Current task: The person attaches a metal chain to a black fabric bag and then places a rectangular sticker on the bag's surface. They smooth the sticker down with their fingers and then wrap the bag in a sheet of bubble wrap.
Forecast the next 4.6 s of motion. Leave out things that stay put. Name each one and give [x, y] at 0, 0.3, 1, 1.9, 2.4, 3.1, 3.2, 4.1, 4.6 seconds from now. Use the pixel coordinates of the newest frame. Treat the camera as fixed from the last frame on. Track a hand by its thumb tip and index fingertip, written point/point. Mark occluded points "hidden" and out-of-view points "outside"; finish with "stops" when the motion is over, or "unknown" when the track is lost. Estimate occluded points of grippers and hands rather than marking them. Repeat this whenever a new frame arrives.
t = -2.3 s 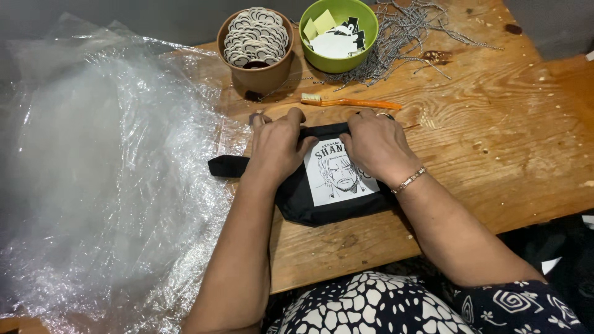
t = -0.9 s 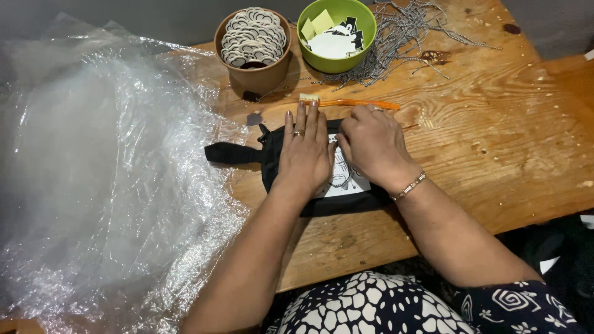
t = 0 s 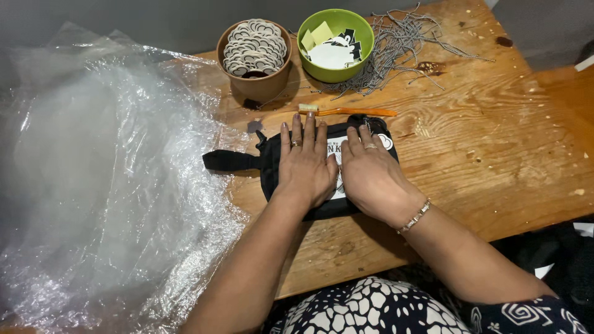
black and white Chipind Wear sticker: [330, 56] [330, 56] [330, 56] [323, 55] [332, 55] [331, 54] [330, 51] [334, 48] [336, 33]
skull and crossbones tag with chain: [383, 144] [381, 149] [368, 150] [363, 145] stops
left hand: [335, 157]/[322, 125] [334, 158]/[320, 126] [350, 166]/[338, 129] [363, 171]/[359, 138] [364, 172]/[359, 138] [364, 171]/[359, 137] [364, 171]/[358, 138] [364, 172]/[359, 137] [362, 166]/[355, 135]
right hand: [348, 169]/[346, 145] [349, 179]/[345, 157] [362, 174]/[360, 178] [330, 68]/[337, 58] [335, 57]/[333, 33] [337, 61]/[335, 36] [334, 49]/[340, 36] [354, 39]/[343, 8] [360, 28]/[350, 22]

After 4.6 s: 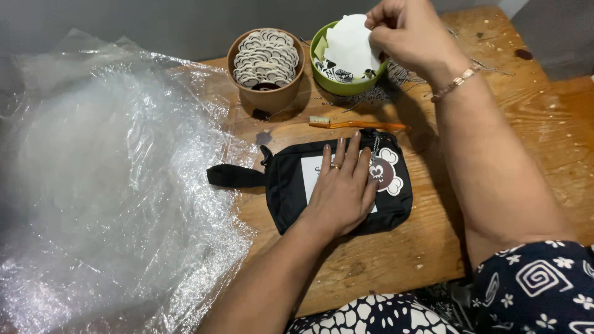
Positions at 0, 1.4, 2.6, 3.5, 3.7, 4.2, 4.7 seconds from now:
black and white Chipind Wear sticker: [352, 45] [328, 156] [334, 178] [322, 205] [325, 205] [329, 203] [333, 202]
left hand: [376, 183]/[369, 150] [319, 155]/[316, 143] [310, 183]/[317, 167] [306, 200]/[307, 190] [308, 203]/[307, 190] [309, 204]/[306, 189] [311, 194]/[308, 180]
right hand: [378, 40]/[367, 34] [342, 160]/[332, 125] [348, 165]/[335, 157] [332, 204]/[323, 187] [336, 203]/[326, 184] [345, 209]/[335, 178] [352, 190]/[346, 169]

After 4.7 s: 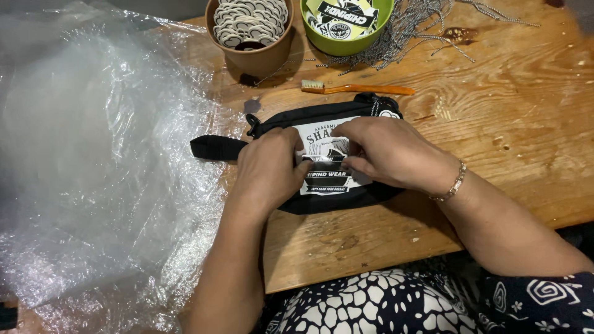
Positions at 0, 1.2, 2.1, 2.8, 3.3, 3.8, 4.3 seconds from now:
black and white Chipind Wear sticker: [326, 174] [332, 174] [330, 172] [324, 169] [331, 168] [335, 172] [339, 170]
left hand: [303, 166]/[300, 151] [339, 162]/[306, 131] [347, 181]/[314, 131] [335, 178]/[311, 136] [343, 178]/[322, 141] [329, 164]/[319, 147] [332, 166]/[327, 135]
right hand: [346, 161]/[341, 139] [346, 130]/[340, 124] [341, 158]/[328, 149] [331, 146]/[328, 136] [343, 141]/[344, 131] [335, 150]/[342, 146] [337, 152]/[340, 148]

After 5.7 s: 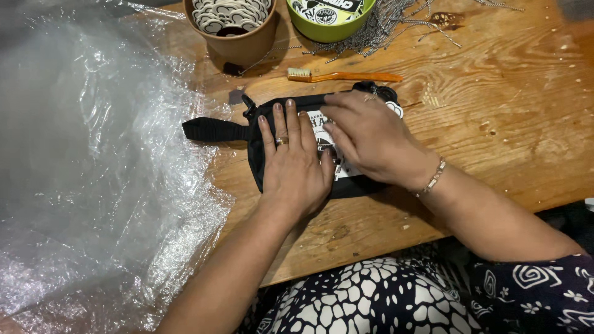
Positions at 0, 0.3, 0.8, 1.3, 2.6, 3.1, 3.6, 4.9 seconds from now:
black fabric pouch: [325, 147] [326, 146] [326, 144] [334, 154] [338, 158] [333, 162] [328, 172] [332, 166]
black and white Chipind Wear sticker: [328, 155] [325, 151] [325, 151] [328, 164] [325, 161] [325, 158] hidden [307, 177]
left hand: [329, 156]/[303, 115] [330, 154]/[303, 114] [331, 154]/[306, 111] [337, 162]/[315, 136] [335, 140]/[292, 111] [337, 144]/[297, 115] [350, 155]/[300, 110] [294, 138]/[277, 100]
right hand: [327, 128]/[321, 112] [346, 110]/[342, 98] [340, 98]/[349, 91] [336, 110]/[350, 106] [335, 115]/[338, 102] [338, 119]/[342, 101] [327, 111]/[331, 99] [311, 179]/[306, 155]

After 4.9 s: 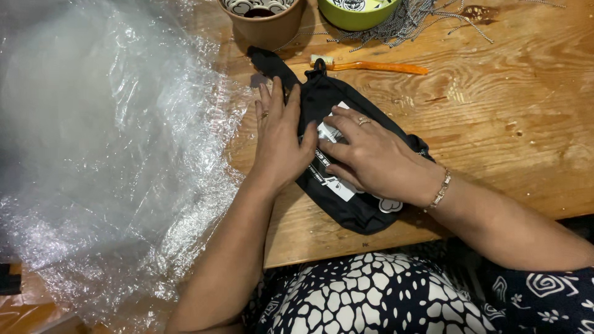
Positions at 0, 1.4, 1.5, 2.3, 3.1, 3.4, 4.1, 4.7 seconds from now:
black and white Chipind Wear sticker: [321, 165] hidden hidden hidden [339, 163] [338, 167] stops
left hand: [311, 125]/[298, 86] [346, 143]/[333, 96] [343, 143]/[332, 99] [342, 149]/[335, 112] [322, 151]/[321, 138] [318, 156]/[314, 149] [317, 177]/[314, 146] [317, 161]/[319, 126]
right hand: [326, 167]/[322, 142] [347, 144]/[342, 119] [349, 146]/[349, 125] [358, 92]/[363, 88] [378, 99]/[376, 92] [348, 161]/[350, 141] [332, 198]/[340, 149] [336, 187]/[337, 148]

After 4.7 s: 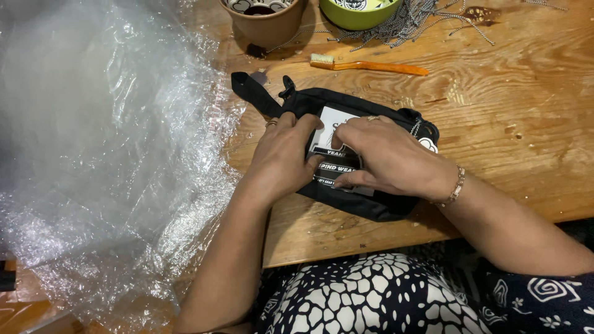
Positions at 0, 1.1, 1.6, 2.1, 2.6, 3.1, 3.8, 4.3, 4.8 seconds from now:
black fabric pouch: [355, 154] [352, 152] [352, 151] [347, 153] [346, 154] [354, 156] [364, 164] stops
black and white Chipind Wear sticker: [332, 169] [323, 166] [336, 166] [347, 159] [346, 159] [342, 171] stops
skull and crossbones tag with chain: [426, 147] [426, 147] [402, 163] [399, 163] [411, 188] stops
left hand: [316, 161]/[318, 126] [312, 167]/[315, 130] [344, 148]/[318, 109] [371, 151]/[347, 102] [368, 147]/[346, 102] [305, 109]/[285, 87] [304, 103]/[291, 87] [306, 91]/[288, 90] [311, 95]/[282, 90]
right hand: [335, 188]/[337, 148] [326, 158]/[338, 149] [401, 131]/[410, 126] [404, 159]/[415, 127] [381, 108]/[392, 91] [377, 125]/[382, 113] [338, 114]/[341, 95] [342, 114]/[338, 96] [342, 118]/[337, 100]

